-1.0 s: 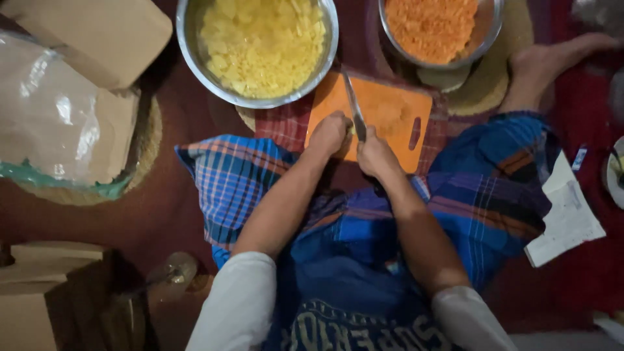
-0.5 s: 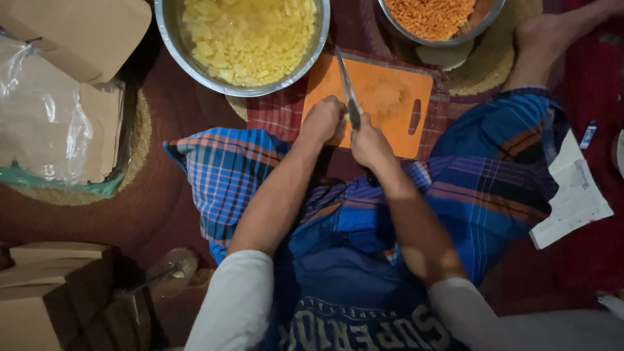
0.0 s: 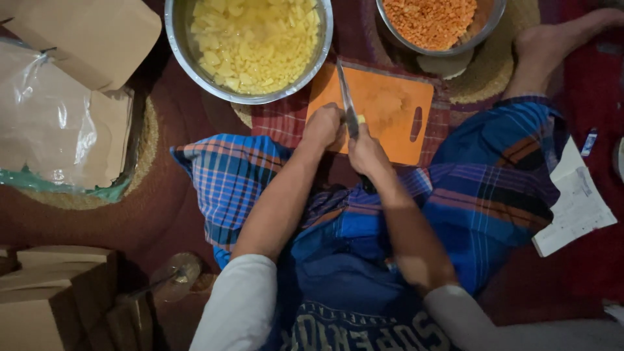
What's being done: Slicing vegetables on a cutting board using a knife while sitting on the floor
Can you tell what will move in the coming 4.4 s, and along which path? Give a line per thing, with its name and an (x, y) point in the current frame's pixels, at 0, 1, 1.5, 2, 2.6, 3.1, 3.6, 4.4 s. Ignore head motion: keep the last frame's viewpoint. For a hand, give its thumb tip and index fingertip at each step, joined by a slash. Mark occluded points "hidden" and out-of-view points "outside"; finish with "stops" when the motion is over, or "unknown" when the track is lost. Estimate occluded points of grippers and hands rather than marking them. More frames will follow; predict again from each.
kitchen knife with black handle: (352, 123) (364, 122) (356, 90) (294, 33) (352, 88) (396, 127) stops
bunch of yellow potato pieces: (355, 120) (360, 123) (357, 90) (302, 21) hidden hidden hidden hidden
left hand: (344, 127)/(343, 123) (357, 128)/(360, 114) (351, 98)/(352, 80) (313, 51)/(311, 26) (271, 42)/(252, 36) (273, 66)/(274, 73) (282, 59)/(276, 66) (284, 63)/(266, 28)
right hand: (352, 141)/(357, 135) (363, 133)/(362, 145) (359, 108)/(357, 114) (316, 58)/(307, 47) (373, 117)/(353, 88) (406, 154)/(402, 128) (404, 149)/(402, 130) (508, 163)/(542, 146)

